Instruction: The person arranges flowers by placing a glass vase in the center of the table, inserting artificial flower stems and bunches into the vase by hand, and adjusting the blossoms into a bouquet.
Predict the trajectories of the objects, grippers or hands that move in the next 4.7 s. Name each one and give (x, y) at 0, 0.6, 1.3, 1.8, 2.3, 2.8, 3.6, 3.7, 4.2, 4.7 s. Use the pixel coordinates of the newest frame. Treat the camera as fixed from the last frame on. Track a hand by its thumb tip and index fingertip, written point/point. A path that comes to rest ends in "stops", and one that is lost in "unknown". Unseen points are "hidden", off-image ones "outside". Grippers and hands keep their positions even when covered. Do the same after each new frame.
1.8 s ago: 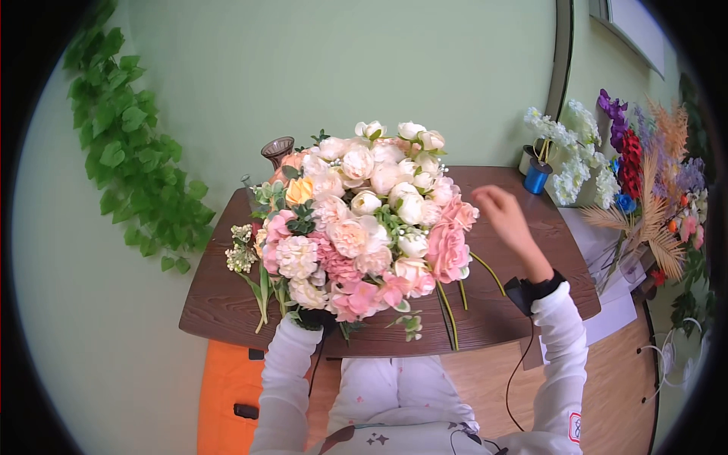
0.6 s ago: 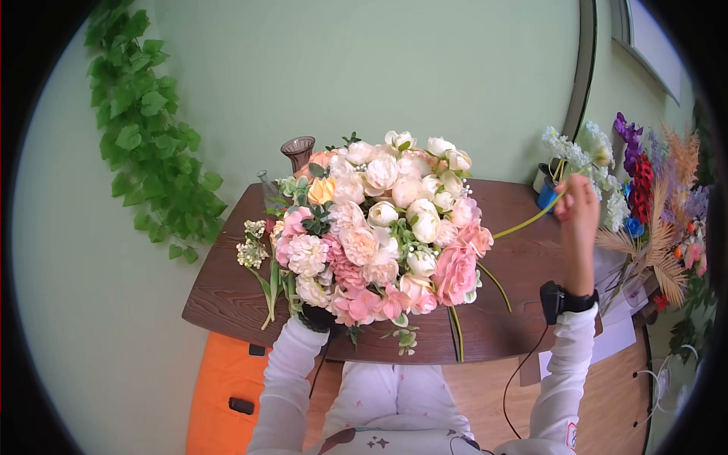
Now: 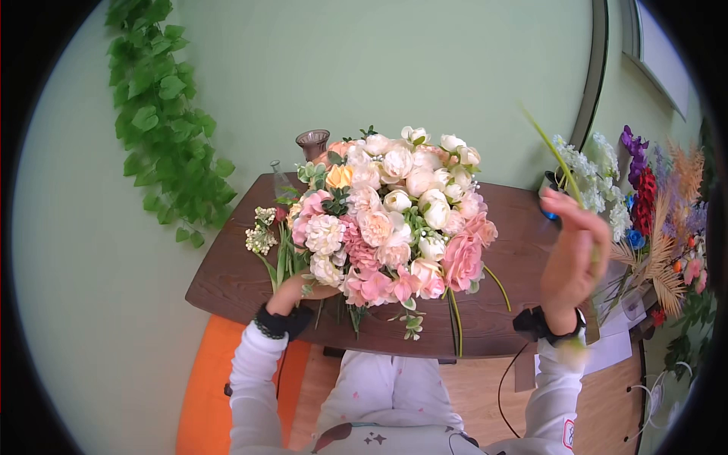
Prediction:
white peony with long green stem: (591, 233) (457, 251) (455, 243) (519, 218) (587, 213) (522, 258) (468, 239) (461, 244) (476, 227) (465, 250)
right hand: (579, 229)/(572, 211) (421, 274)/(430, 235) (436, 258)/(437, 235) (522, 220)/(510, 186) (648, 230)/(628, 212) (472, 242)/(475, 235) (419, 222)/(425, 215) (415, 224)/(423, 217) (419, 212)/(429, 206) (427, 218)/(425, 212)

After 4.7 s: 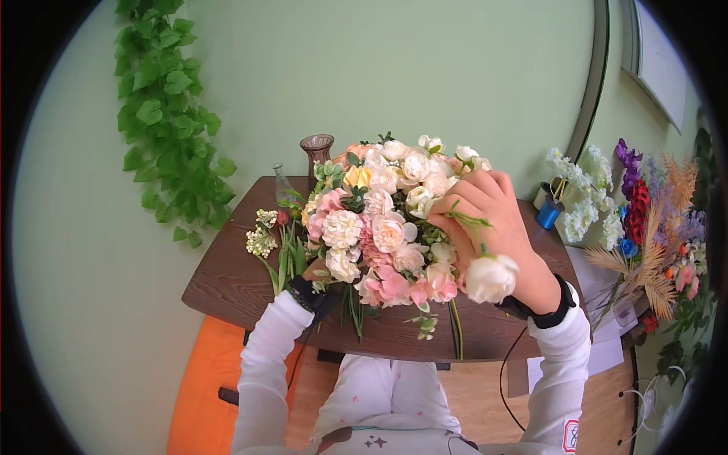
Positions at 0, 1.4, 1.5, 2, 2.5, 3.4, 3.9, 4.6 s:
white peony with long green stem: (480, 253) (473, 250) (480, 239) (459, 237) (455, 240) (455, 239) hidden hidden
right hand: (445, 223)/(445, 216) (457, 238)/(455, 223) (465, 238)/(462, 222) (469, 234)/(450, 220) (467, 237)/(464, 226) (465, 239)/(463, 228) (444, 264)/(439, 249) (438, 210)/(433, 167)

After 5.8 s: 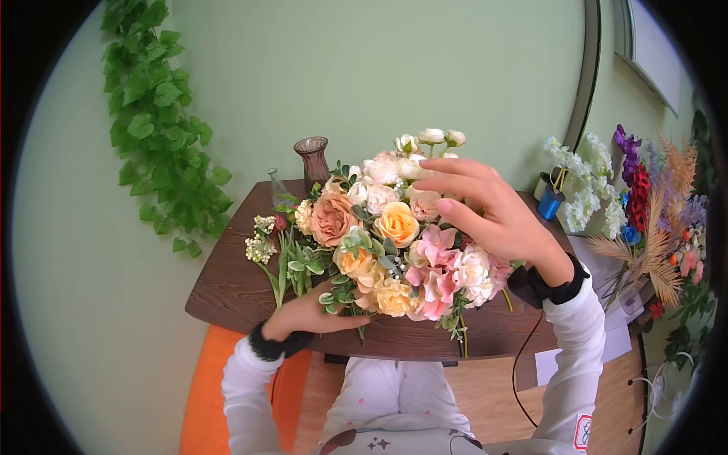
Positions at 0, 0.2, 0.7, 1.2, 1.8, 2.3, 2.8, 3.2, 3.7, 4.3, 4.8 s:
pink, peach and white flower bouquet: (400, 231) (399, 231) (403, 233) (401, 231) (403, 233) (404, 233) (405, 232) (405, 232) (405, 227) (415, 223) (431, 221)
left hand: (344, 324)/(357, 304) (296, 316)/(305, 310) (381, 195)/(387, 182) (375, 186)/(375, 177) (379, 180)/(379, 174) (385, 199)/(385, 179) (348, 162)/(353, 151) (301, 217)/(306, 207) (338, 291)/(344, 274) (374, 303)/(377, 284) (410, 290)/(409, 274)
right hand: (445, 207)/(429, 189) (443, 205)/(428, 191) (450, 207)/(431, 197) (454, 206)/(436, 193) (451, 205)/(435, 192) (452, 205)/(434, 194) (496, 176)/(465, 171) (537, 196)/(513, 191) (504, 253)/(488, 243) (433, 300)/(440, 276) (423, 295)/(429, 271)

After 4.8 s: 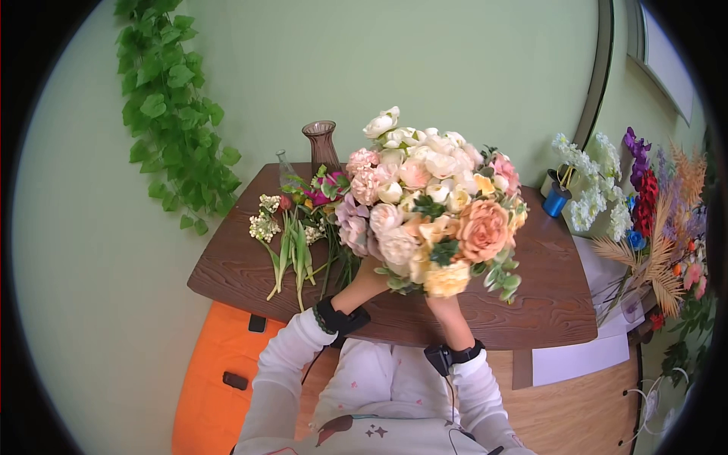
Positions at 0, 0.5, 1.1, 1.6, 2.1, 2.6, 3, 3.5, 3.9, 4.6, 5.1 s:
pink, peach and white flower bouquet: (430, 205) (428, 198) (419, 196) (418, 196) (422, 197) stops
left hand: (405, 273)/(406, 257) (416, 263)/(409, 248) (411, 270)/(400, 247) (363, 305)/(365, 297) (402, 162)/(404, 141) (356, 181)/(360, 167) (350, 214)/(354, 197) (325, 191)/(325, 178) (320, 188)/(321, 176) (345, 177)/(351, 153) (367, 170)/(369, 137)
right hand: (418, 279)/(426, 256) (416, 262)/(418, 245) (411, 258)/(415, 240) (413, 252)/(413, 246) (414, 262)/(412, 248) (414, 269)/(411, 250) (411, 264)/(412, 256) (414, 259)/(414, 250) (420, 265)/(420, 254) (417, 269)/(418, 252) (414, 266)/(418, 249)

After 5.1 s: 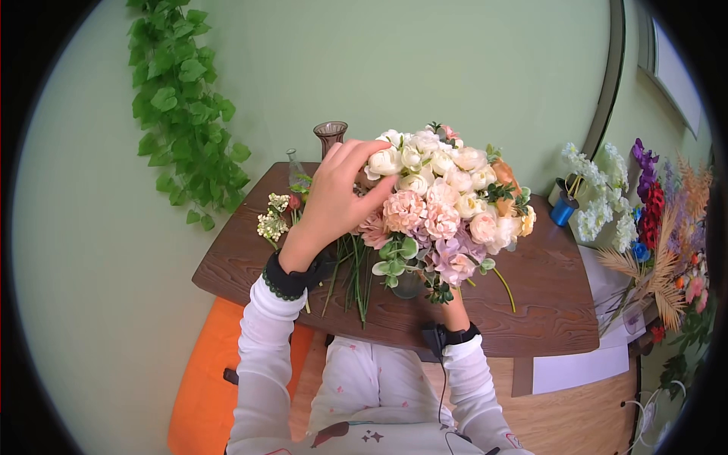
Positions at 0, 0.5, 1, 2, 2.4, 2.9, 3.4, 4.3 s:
pink, peach and white flower bouquet: (438, 206) (438, 205) (437, 205) (418, 201) (418, 204) (418, 205) (413, 200) (407, 200)
left hand: (385, 174)/(388, 141) (394, 149)/(388, 122) (414, 167)/(414, 147) (364, 243)/(364, 225) (400, 255)/(403, 229) (401, 257)/(403, 233) (402, 255)/(401, 234) (403, 241)/(397, 223)
right hand: (423, 271)/(427, 254) (418, 265)/(422, 252) (412, 248)/(413, 238) (441, 254)/(446, 235) (436, 251)/(440, 236) (436, 251)/(436, 243) (430, 246)/(432, 234) (430, 239)/(436, 223)

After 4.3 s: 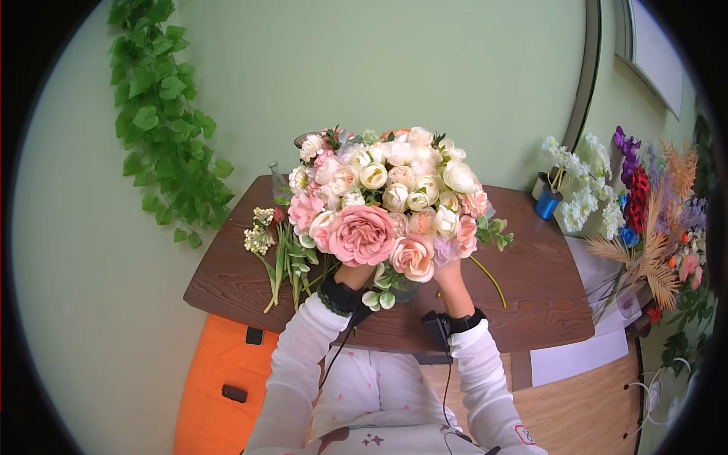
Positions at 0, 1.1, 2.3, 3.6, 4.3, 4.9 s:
pink, peach and white flower bouquet: (389, 206) (390, 213) (391, 211) (395, 219) (397, 221) (398, 227)
left hand: (388, 247)/(381, 229) (390, 273)/(387, 241) (375, 263)/(365, 237) (396, 282)/(392, 262) (381, 278)/(378, 260) (389, 264)/(387, 249)
right hand: (414, 243)/(419, 227) (410, 254)/(410, 242) (502, 246)/(504, 240) (402, 264)/(385, 216) (448, 162)/(446, 157) (442, 160)/(443, 161)

